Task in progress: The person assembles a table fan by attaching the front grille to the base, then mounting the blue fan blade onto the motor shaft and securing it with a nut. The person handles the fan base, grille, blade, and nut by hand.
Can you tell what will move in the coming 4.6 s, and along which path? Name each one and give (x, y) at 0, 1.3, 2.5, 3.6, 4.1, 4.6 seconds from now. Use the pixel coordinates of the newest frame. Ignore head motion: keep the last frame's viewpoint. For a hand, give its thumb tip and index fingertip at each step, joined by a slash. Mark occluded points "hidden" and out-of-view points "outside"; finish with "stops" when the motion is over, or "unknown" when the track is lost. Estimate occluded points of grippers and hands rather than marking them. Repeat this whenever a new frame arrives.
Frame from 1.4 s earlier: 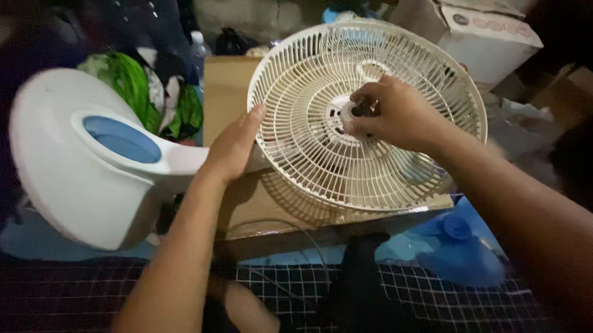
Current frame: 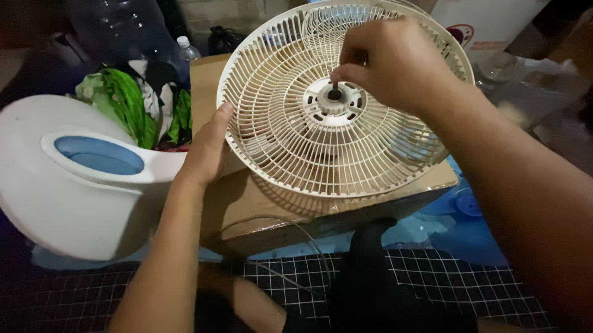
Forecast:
blue fan blade: (469, 205) (469, 205) (469, 205) (477, 208) (565, 172) (529, 130)
left hand: (227, 105)/(249, 116) (232, 105)/(249, 112) (232, 104)/(249, 109) (222, 109)/(235, 106) (231, 112)/(222, 74) (271, 125)/(262, 76)
right hand: (338, 76)/(348, 63) (357, 85)/(355, 67) (342, 78)/(345, 69) (503, 219)/(520, 223) outside unknown

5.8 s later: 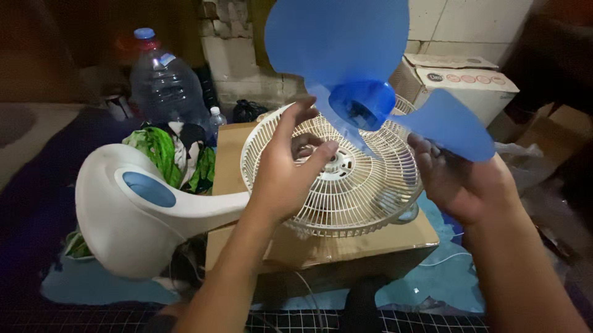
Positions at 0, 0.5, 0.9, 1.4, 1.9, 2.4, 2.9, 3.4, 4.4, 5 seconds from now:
blue fan blade: (363, 104) (376, 80) (362, 82) (351, 85) (351, 90) (354, 97) (365, 97) (364, 97) (366, 113) (367, 122)
left hand: (335, 146)/(312, 98) (364, 116)/(337, 66) (329, 56)/(328, 79) (327, 78)/(329, 85) (328, 92)/(322, 87) (312, 105)/(318, 103) (317, 127)/(306, 118) (327, 126)/(321, 112) (337, 113)/(336, 121) (347, 118)/(350, 146)
right hand: (455, 117)/(433, 121) (476, 103)/(439, 106) (486, 79)/(439, 85) (526, 67)/(436, 87) (481, 73)/(406, 84) (455, 87)/(419, 79) (460, 82)/(418, 88) (457, 85)/(416, 92) (422, 104)/(397, 104) (412, 114)/(396, 108)

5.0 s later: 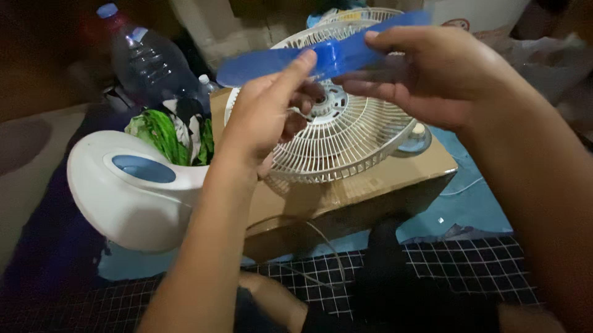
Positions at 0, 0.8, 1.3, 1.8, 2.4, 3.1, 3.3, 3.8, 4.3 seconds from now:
blue fan blade: (326, 58) (320, 65) (319, 69) (319, 74) (312, 73) (319, 71) (317, 69) (317, 67) (319, 73)
left hand: (300, 59)/(315, 92) (310, 77)/(304, 95) (309, 83)/(303, 100) (311, 88)/(303, 105) (304, 129)/(308, 135) (268, 114)/(240, 96) (254, 107)/(217, 83) (242, 95)/(240, 87) (240, 92)/(240, 87)
right hand: (372, 34)/(361, 34) (380, 30)/(358, 43) (378, 38)/(360, 49) (377, 44)/(367, 53) (378, 28)/(358, 50) (388, 32)/(370, 48) (391, 27)/(376, 44) (387, 33)/(380, 40) (387, 26)/(369, 45)

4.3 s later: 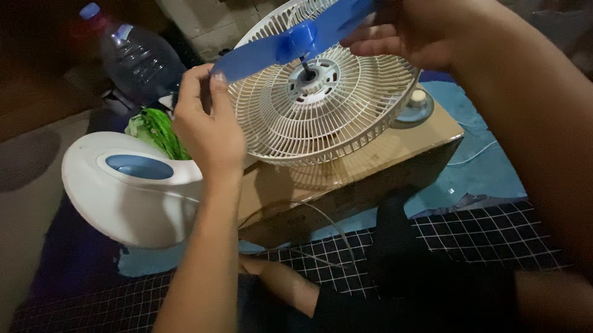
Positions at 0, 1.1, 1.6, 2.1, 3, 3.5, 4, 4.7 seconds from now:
blue fan blade: (298, 42) (296, 43) (298, 44) (298, 37) (301, 46) (300, 52) (306, 53) (305, 53)
left hand: (215, 74)/(216, 69) (230, 91)/(226, 81) (216, 85)/(225, 82) (290, 36)/(277, 17) (306, 53)/(284, 25) (308, 61)/(286, 31) (312, 69)/(288, 37) (313, 73)/(291, 43)
right hand: outside/(350, 3) outside/(354, 1) outside/(361, 6) (382, 6)/outside (382, 38)/outside (388, 42)/outside (373, 36)/outside (323, 69)/(310, 31)

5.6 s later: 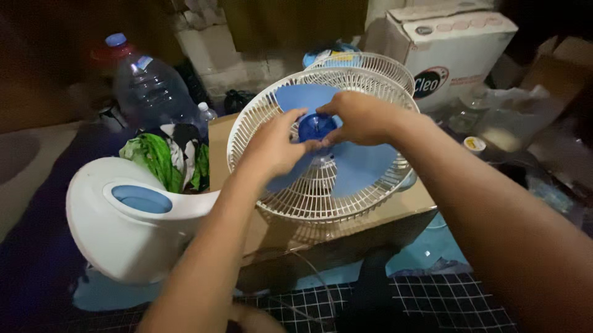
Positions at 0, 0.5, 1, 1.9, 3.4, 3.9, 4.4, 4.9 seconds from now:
left hand: (319, 147)/(306, 112) (316, 160)/(302, 135) (321, 141)/(298, 108) (335, 144)/(315, 117) (304, 178)/(293, 156) stops
right hand: (329, 146)/(320, 111) (319, 137)/(316, 115) (324, 127)/(318, 121) (324, 127)/(326, 119) (348, 140)/(350, 131) (433, 110)/(432, 102) (405, 174)/(402, 164) (403, 171)/(403, 163)

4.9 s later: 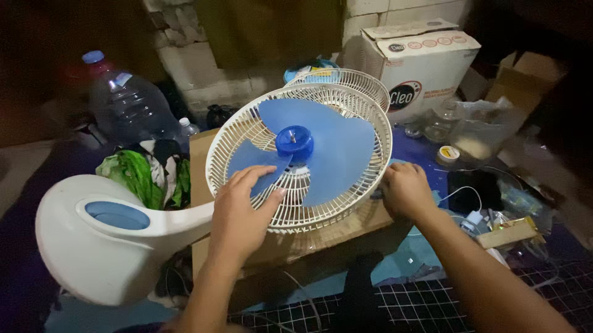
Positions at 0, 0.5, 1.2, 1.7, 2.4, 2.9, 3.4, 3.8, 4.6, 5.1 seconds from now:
small cream blade nut: hidden (360, 88) (287, 136) stops
left hand: (281, 190)/(271, 169) (293, 162)/(275, 157) (293, 155)/(277, 132) (290, 155)/(279, 134) (293, 154)/(278, 125) stops
right hand: (381, 179)/(382, 172) (363, 102)/(366, 82) (287, 140)/(285, 128) (284, 140)/(287, 129) (290, 144)/(290, 127) (284, 141)/(291, 127) (301, 137)/(292, 124) (298, 142)/(290, 123) (289, 141)/(292, 126) (291, 140)/(289, 125)

